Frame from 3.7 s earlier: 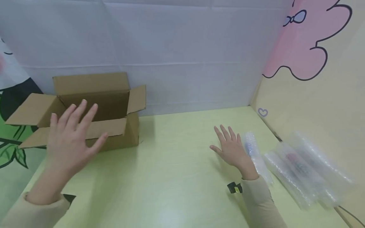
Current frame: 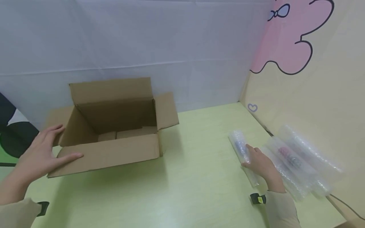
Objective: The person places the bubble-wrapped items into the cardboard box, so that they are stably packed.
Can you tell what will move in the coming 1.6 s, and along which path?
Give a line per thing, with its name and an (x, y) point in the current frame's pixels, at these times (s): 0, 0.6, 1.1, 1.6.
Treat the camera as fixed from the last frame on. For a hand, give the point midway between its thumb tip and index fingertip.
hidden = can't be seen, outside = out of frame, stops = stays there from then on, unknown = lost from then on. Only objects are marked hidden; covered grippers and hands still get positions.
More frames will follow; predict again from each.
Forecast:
open cardboard box: (114, 125) (141, 131) (157, 135) (168, 137)
slim bubble-wrapped blue item: (246, 158) (246, 158) (248, 159) (263, 149)
left hand: (68, 139) (98, 148) (117, 154) (129, 157)
right hand: (239, 155) (239, 155) (240, 156) (252, 147)

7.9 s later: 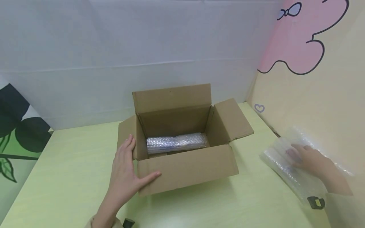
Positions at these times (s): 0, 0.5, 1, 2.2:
bubble-wrapped pink and dark item: (301, 162) (300, 162) (300, 156) (288, 113)
right hand: (283, 152) (285, 157) (283, 150) (277, 107)

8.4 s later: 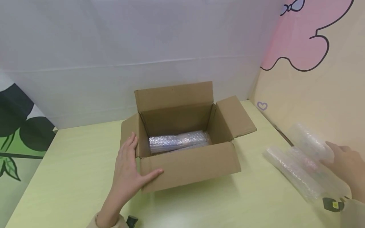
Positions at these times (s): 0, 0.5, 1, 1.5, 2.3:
bubble-wrapped item with blue and yellow dots: (318, 149) (317, 148) (317, 148) (315, 130) (244, 86)
right hand: (317, 149) (315, 149) (318, 150) (318, 131) (252, 92)

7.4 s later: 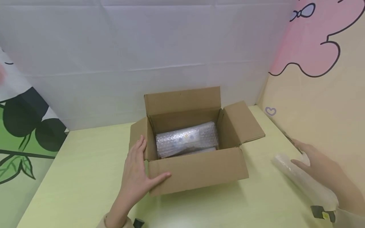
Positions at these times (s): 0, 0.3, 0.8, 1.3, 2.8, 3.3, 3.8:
bubble-wrapped pale pink item: (308, 182) (305, 179) (305, 179) (304, 163) (202, 114) (189, 136) (188, 142)

